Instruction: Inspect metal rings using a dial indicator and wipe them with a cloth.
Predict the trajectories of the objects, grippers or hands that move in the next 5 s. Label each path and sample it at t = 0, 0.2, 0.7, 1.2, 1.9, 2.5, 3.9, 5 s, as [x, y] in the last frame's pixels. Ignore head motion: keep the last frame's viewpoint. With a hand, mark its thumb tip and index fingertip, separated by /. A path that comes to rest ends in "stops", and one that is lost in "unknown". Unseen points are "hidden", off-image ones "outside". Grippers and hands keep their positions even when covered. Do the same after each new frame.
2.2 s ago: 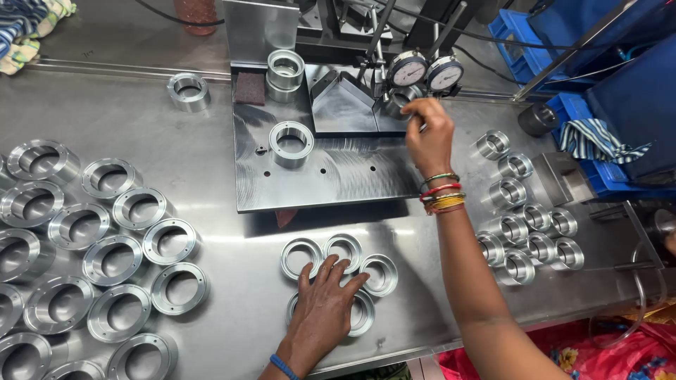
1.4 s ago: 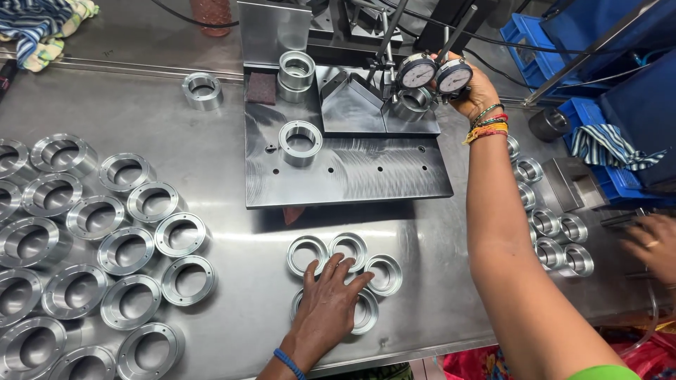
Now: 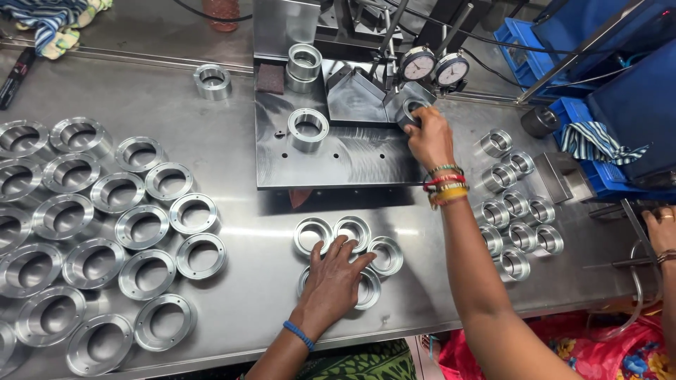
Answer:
steel ring: [412, 113] [380, 113] hidden hidden [369, 76] stops
steel ring: [487, 242] [487, 242] [487, 242] [479, 248] [433, 93] [436, 80] [398, 255] [398, 255]
steel ring: [512, 265] [512, 265] [512, 265] [512, 265] [512, 265] [512, 265] [428, 90] [411, 213]
steel ring: hidden hidden hidden [504, 206] [504, 206] [504, 206] [504, 206] [475, 165]
left hand: [355, 278]/[372, 256] [355, 278]/[370, 256] [349, 269]/[363, 247] [348, 267]/[368, 240] [382, 203]/[385, 189] [424, 100]/[431, 94] [419, 223]/[395, 215] [410, 234]/[402, 230]
right hand: [408, 126]/[414, 116] [379, 128]/[383, 117] [363, 108]/[362, 91] [458, 257]/[467, 250] [427, 115]/[424, 102] [488, 202]/[485, 190] [426, 108]/[422, 97] [470, 182]/[476, 173]

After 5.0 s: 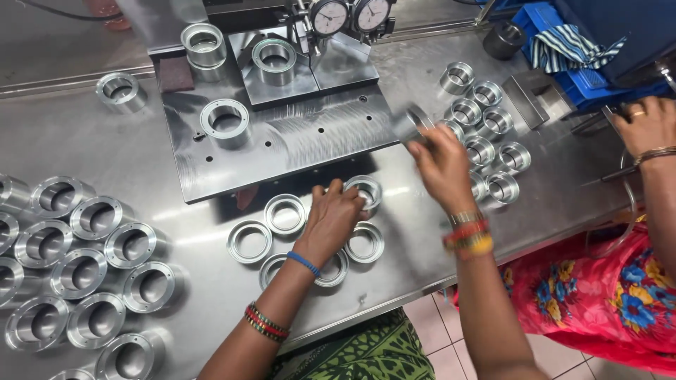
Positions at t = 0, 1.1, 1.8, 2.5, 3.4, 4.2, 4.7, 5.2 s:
steel ring: [327, 266] [327, 266] [327, 266] [327, 266] [301, 319] [280, 319] stops
steel ring: [363, 242] [363, 242] [363, 242] [363, 242] [336, 288] [321, 290] stops
steel ring: [362, 195] [335, 207] stops
steel ring: [412, 123] [385, 135] [316, 188] [300, 195] stops
steel ring: [449, 133] [428, 142] [331, 67] [325, 59] [361, 251] [350, 257] stops
steel ring: [474, 152] [474, 152] [474, 152] [458, 177] [323, 61] [356, 165] [374, 220] [369, 222]
steel ring: hidden hidden hidden hidden [416, 144] [417, 183] [324, 76] [319, 59]
left hand: [366, 217]/[358, 215] [378, 157]/[378, 141] [353, 211]/[321, 188] [331, 88]/[336, 67] [380, 249]/[354, 247] [354, 175]/[351, 167] [390, 244]/[360, 235] [328, 93]/[324, 55]
right hand: [410, 145]/[413, 134] [415, 152]/[422, 145] [339, 88]/[336, 78] [439, 199]/[454, 183] [334, 81]/[321, 71] [418, 189]/[424, 182] [334, 94]/[329, 85] [351, 87]/[347, 67]

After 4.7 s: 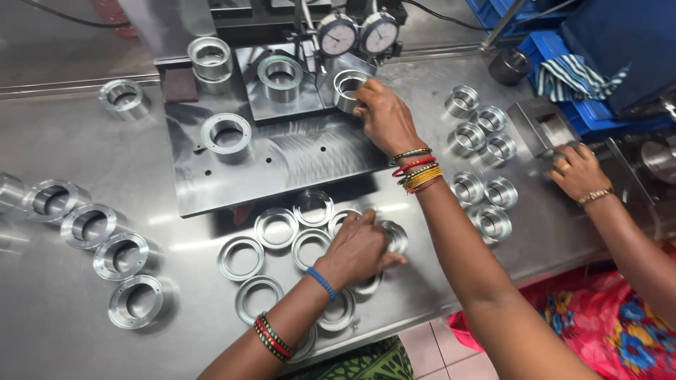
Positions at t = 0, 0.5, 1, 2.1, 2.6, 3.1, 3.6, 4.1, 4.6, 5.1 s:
steel ring: [352, 90] [346, 73] [407, 198] [346, 208] stops
steel ring: [466, 189] [466, 189] [450, 201] [339, 71] [411, 275] [392, 295] stops
steel ring: [491, 224] [491, 224] [491, 224] [491, 224] [460, 201] [347, 92] [343, 76] [436, 228] [405, 260] [405, 260]
steel ring: [500, 193] [500, 193] [500, 193] [500, 193] [500, 193] [500, 193] [500, 193] [471, 203] [335, 103] [332, 71]
left hand: [403, 265]/[373, 252] [352, 107]/[351, 70] [404, 223]/[405, 209] [348, 103]/[344, 86] [397, 285]/[397, 283] [349, 170]/[347, 166] [341, 109]/[345, 88] [421, 249]/[427, 241] [375, 202]/[359, 204] [338, 108]/[336, 80]
right hand: [359, 108]/[354, 99] [375, 103]/[373, 82] [450, 208]/[457, 203] [431, 178]/[441, 160] [456, 216]/[456, 216] [353, 112]/[346, 101] [413, 137]/[415, 120] [468, 217]/[475, 210] [351, 121]/[341, 110] [402, 126]/[403, 105]

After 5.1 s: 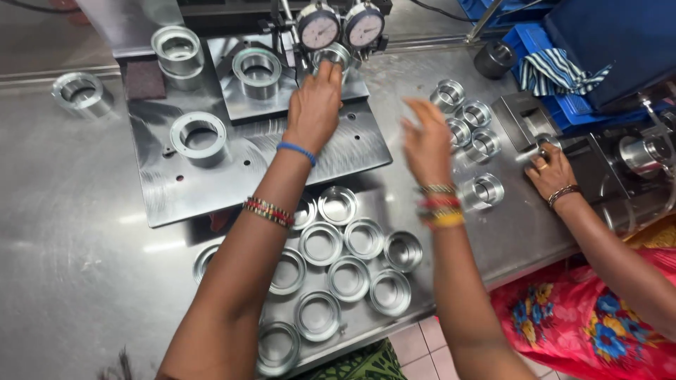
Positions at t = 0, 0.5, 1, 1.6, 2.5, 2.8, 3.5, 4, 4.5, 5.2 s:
steel ring: [212, 264] [212, 264] [212, 264] [212, 264] [173, 251] [155, 234] stops
steel ring: [258, 236] [258, 236] [258, 236] [258, 236] [224, 256] [205, 238] stops
steel ring: [284, 271] [284, 271] [284, 271] [284, 271] [195, 298] [176, 285] stops
steel ring: [275, 348] [275, 348] [275, 348] [275, 348] outside outside hidden hidden hidden hidden
steel ring: [241, 316] [241, 316] [241, 316] [241, 316] [148, 342] [127, 322] stops
steel ring: [318, 316] [318, 316] [318, 316] [282, 344] outside outside hidden hidden hidden hidden
steel ring: [320, 244] [320, 244] [320, 244] [320, 244] [268, 265] [251, 260] stops
steel ring: [299, 212] [299, 212] [299, 212] [299, 212] [265, 224] [253, 214] stops
steel ring: [363, 239] hidden hidden [336, 250] hidden hidden hidden hidden hidden hidden
steel ring: [337, 205] [337, 205] [337, 205] [337, 205] [304, 245] [301, 241] [290, 232] stops
steel ring: [390, 291] [390, 291] [390, 291] [378, 300] [292, 338] [267, 329] stops
steel ring: [402, 251] [402, 251] [402, 251] [387, 255] [308, 295] [302, 290] [289, 278] stops
steel ring: [331, 61] [414, 210] [373, 222] [363, 218] [321, 202] stops
steel ring: [485, 191] [464, 215] [322, 99] [331, 127] hidden hidden hidden hidden hidden hidden
steel ring: hidden [467, 193] [467, 193] [467, 193] [467, 193] [465, 194] [339, 54] [341, 52] [375, 251] [341, 270]
steel ring: hidden hidden hidden hidden hidden hidden [478, 160] [453, 133] [430, 107] [337, 38]
left hand: [336, 101]/[334, 71] [414, 231]/[413, 218] [401, 302]/[397, 248] [371, 298]/[372, 265] [292, 342]/[303, 296] [333, 282]/[338, 263] [317, 120]/[323, 113] [340, 87]/[346, 62] [354, 270]/[352, 270] [333, 87]/[339, 35]
right hand: [404, 121]/[405, 99] [455, 224]/[458, 218] [335, 116]/[328, 105] [353, 126]/[353, 119] [409, 202]/[400, 187] [456, 198]/[463, 190] [343, 81]/[336, 69] [448, 144]/[463, 129] [423, 133]/[424, 122] [369, 71]/[358, 51]

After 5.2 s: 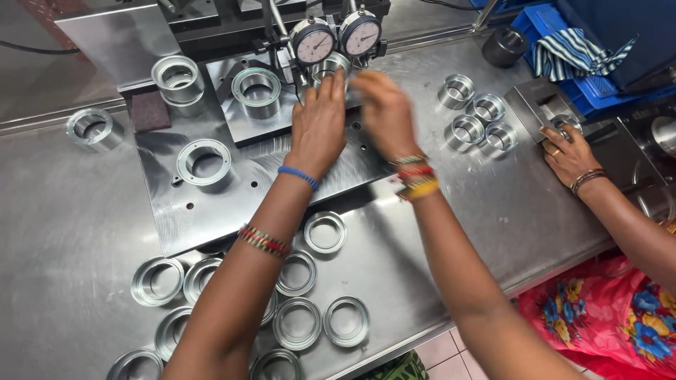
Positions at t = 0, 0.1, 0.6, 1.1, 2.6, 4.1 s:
steel ring: [331, 72] [334, 71] [391, 266] [325, 311] stops
steel ring: [465, 132] [465, 132] [436, 140] [336, 94] [372, 322] [372, 322]
steel ring: hidden hidden [556, 165] [556, 165] [322, 87] [363, 271]
steel ring: [497, 139] [497, 139] [497, 139] [497, 139] [497, 139] [324, 87]
left hand: [333, 118]/[334, 66] [335, 106]/[338, 76] [375, 279]/[375, 275] [340, 185]/[335, 172] [314, 142]/[311, 107] [314, 132]/[318, 92]
right hand: [369, 98]/[356, 80] [425, 115]/[424, 96] [437, 159]/[440, 147] [352, 120]/[333, 105] [326, 106]/[315, 91] [327, 115]/[317, 96]

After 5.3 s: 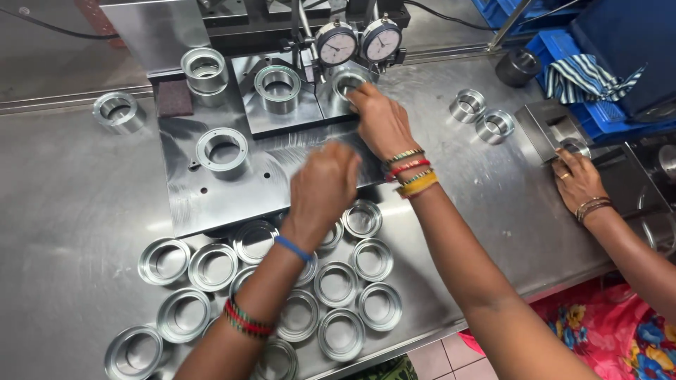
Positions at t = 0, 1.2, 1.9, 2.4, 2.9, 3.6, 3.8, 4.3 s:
steel ring: [350, 87] [413, 288] [411, 279] stops
steel ring: [494, 127] [368, 115] [343, 77] [403, 218] [403, 240] stops
steel ring: [467, 106] [467, 106] [465, 98] [431, 128] [344, 75] [437, 199] [409, 193] [378, 220]
steel ring: hidden [504, 195] [504, 195] [504, 195] [504, 195] [498, 197] [470, 181] [332, 103]
left hand: [360, 161]/[348, 161] [435, 274]/[396, 268] [346, 106]/[351, 83] [401, 237]/[406, 231] [345, 138]/[346, 126] [424, 213]/[428, 199] [423, 214]/[417, 204] [408, 303]/[401, 243]
right hand: [364, 110]/[347, 95] [378, 134]/[372, 121] [454, 108]/[460, 94] [430, 150]/[434, 139] [356, 95]/[338, 81] [485, 207]/[493, 196] [465, 191]/[469, 186] [345, 124]/[338, 112]

